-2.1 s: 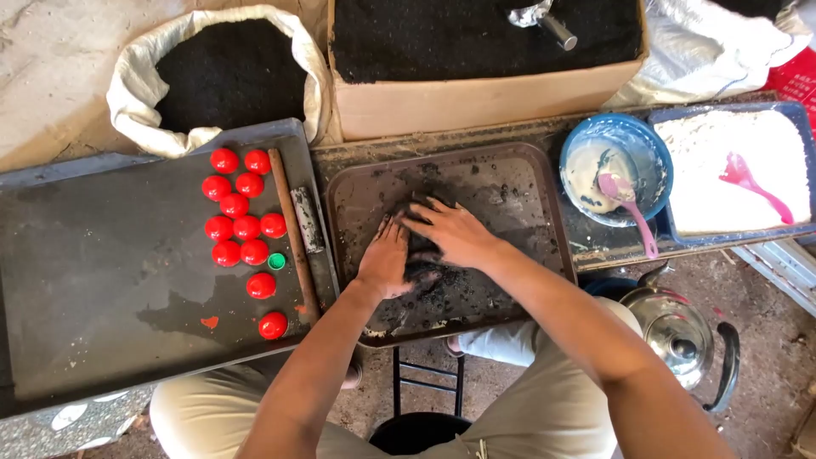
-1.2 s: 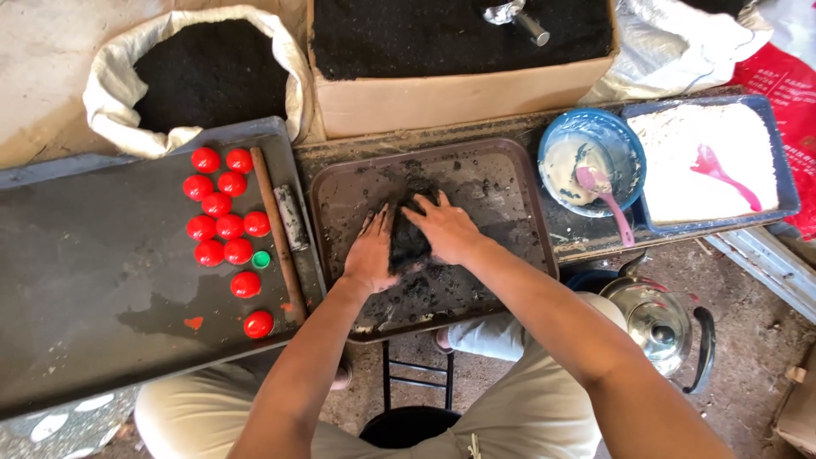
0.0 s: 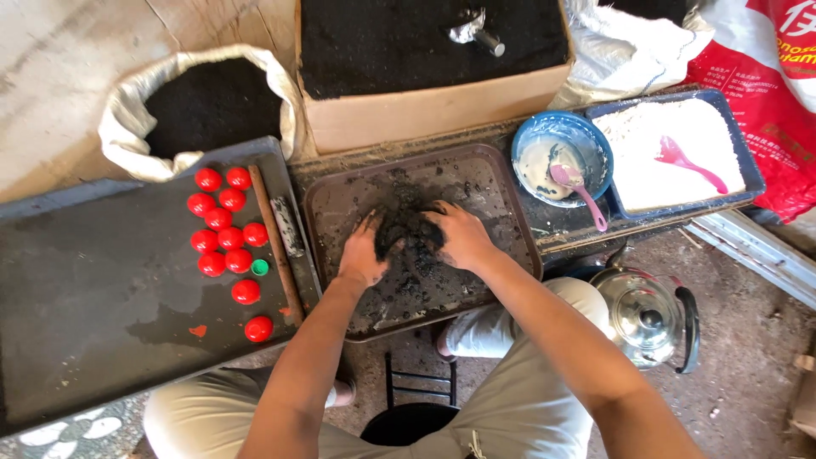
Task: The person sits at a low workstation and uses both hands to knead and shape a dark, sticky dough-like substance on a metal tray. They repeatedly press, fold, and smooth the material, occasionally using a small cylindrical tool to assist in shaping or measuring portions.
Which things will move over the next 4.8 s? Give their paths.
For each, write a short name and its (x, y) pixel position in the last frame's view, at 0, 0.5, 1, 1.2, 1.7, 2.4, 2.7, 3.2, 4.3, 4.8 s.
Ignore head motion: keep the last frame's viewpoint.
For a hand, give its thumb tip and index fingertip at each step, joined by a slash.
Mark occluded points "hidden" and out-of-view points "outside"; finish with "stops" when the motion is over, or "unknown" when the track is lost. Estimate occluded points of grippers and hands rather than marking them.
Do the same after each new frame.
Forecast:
short metal tube mold: (287, 226) (287, 226) (287, 226) (287, 226) (290, 229) (277, 259) (283, 259) (348, 271) (336, 284) (335, 285)
small handful of black dough: hidden hidden hidden hidden hidden (346, 254) (326, 263) (371, 278) (359, 289) (367, 275)
left hand: (403, 246)/(381, 214) (365, 250)/(351, 236) (286, 236)/(265, 236) (289, 223)/(265, 205) (279, 218)/(263, 198) (290, 267)/(273, 252) (295, 260)/(279, 244) (356, 274)/(347, 259) (346, 287)/(334, 267) (344, 289)/(331, 269)
right hand: (428, 240)/(421, 219) (427, 242)/(429, 223) (428, 243)/(427, 224) (431, 244)/(428, 225) (431, 244)/(428, 223) (352, 279)/(342, 239) (315, 271)/(313, 247) (358, 274)/(357, 266) (346, 286)/(345, 267) (347, 280)/(348, 258)

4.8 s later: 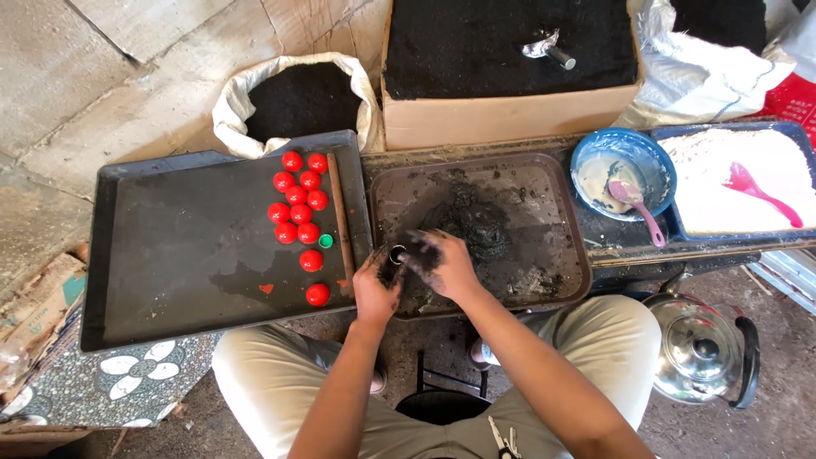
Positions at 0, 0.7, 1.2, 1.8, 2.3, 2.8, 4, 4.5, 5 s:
small handful of black dough: (423, 256) (415, 256) (482, 228) (492, 217) (484, 229) (499, 219) (526, 217) (519, 224) (514, 221)
right hand: (405, 258)/(408, 239) (402, 260)/(402, 253) (456, 231)/(484, 209) (493, 249)/(490, 217) (487, 242)/(489, 216) (492, 231)/(496, 219) (517, 213)/(518, 203) (532, 196)/(513, 211) (497, 218)/(499, 218)

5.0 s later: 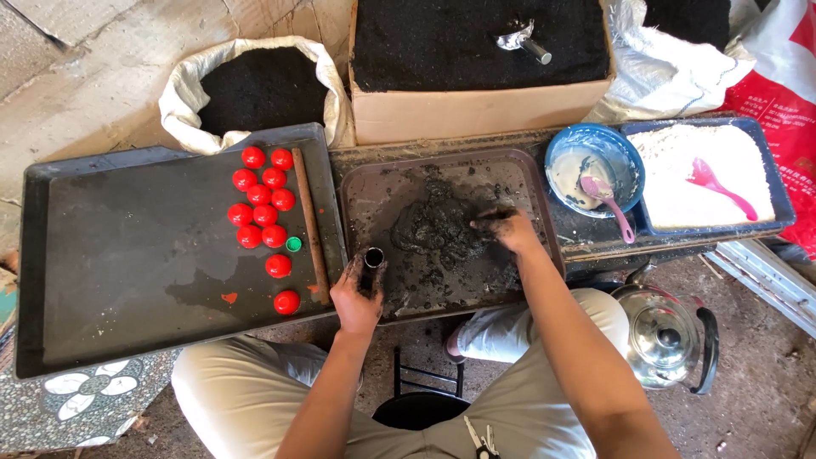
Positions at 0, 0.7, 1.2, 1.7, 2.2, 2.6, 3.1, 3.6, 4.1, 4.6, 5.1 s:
small handful of black dough: (491, 221) (469, 220) stops
right hand: (474, 218)/(475, 217) (473, 231)/(475, 232) (472, 225)/(483, 221) (453, 212)/(464, 218) (465, 209)/(467, 210) (460, 213)/(457, 218) (454, 202)/(458, 205) (475, 189)/(458, 207) (456, 210)/(460, 216) (440, 213)/(451, 218) (456, 215)/(461, 215)

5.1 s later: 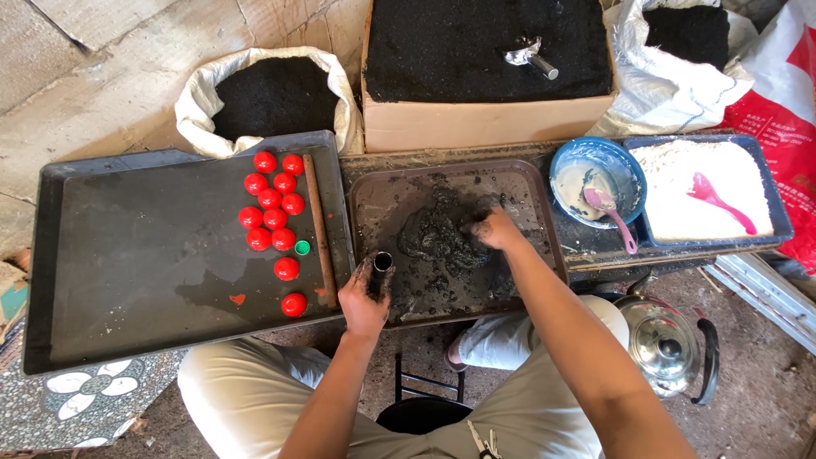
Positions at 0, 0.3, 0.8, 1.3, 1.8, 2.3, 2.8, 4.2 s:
small handful of black dough: (474, 223) (476, 219) (478, 213) (467, 224) (394, 245) (388, 254) (387, 258) (373, 252)
right hand: (464, 223)/(468, 224) (454, 227)/(464, 227) (483, 208)/(477, 226) (451, 241)/(448, 222) (376, 255)/(379, 229) (379, 263)/(377, 241) (384, 264)/(380, 245) (397, 269)/(384, 255)

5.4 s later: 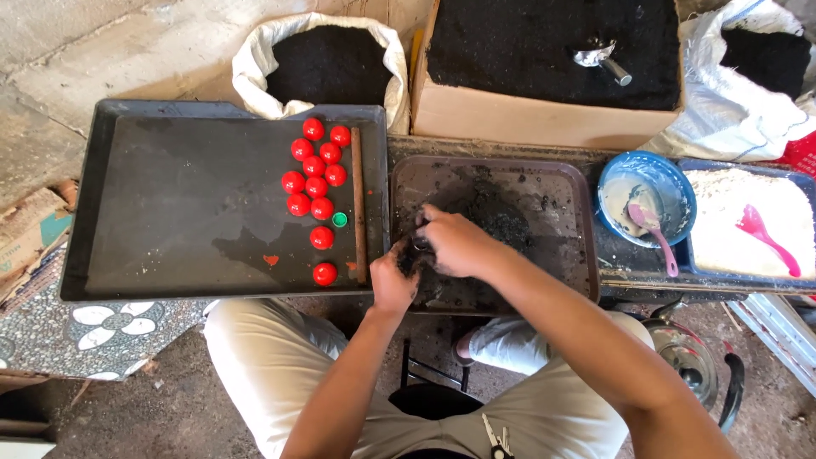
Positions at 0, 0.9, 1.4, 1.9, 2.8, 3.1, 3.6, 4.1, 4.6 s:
left hand: (418, 260)/(411, 242) (412, 252)/(393, 243) (419, 258)/(410, 251) (416, 256)/(405, 250) (429, 262)/(414, 237) stops
right hand: (431, 257)/(439, 254) (446, 240)/(434, 228) (439, 242)/(429, 232) (442, 245)/(430, 231) (436, 256)/(432, 245) (441, 256)/(428, 242) (437, 254)/(432, 247) (430, 244)/(431, 241) (435, 248)/(431, 239)

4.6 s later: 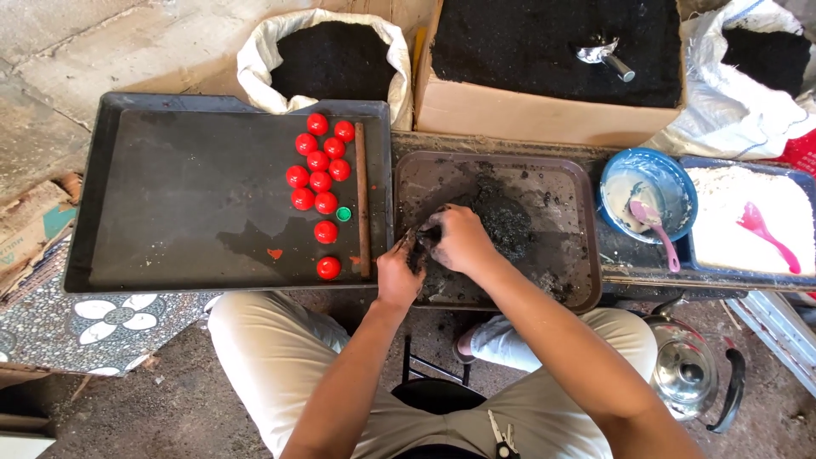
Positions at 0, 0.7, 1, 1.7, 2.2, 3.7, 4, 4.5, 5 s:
black dough mound: (500, 223) (500, 223) (500, 223) (500, 223) (500, 223) (481, 221) stops
small handful of black dough: (431, 235) (433, 234) (435, 231) (453, 228) (432, 234) hidden hidden hidden hidden
right hand: (439, 240)/(435, 232) (438, 244)/(437, 238) (445, 237)/(440, 232) (450, 233)/(448, 227) (438, 244)/(430, 224) (520, 246)/(511, 204) (518, 247)/(509, 207) (509, 247)/(510, 214) (527, 233)/(532, 215)

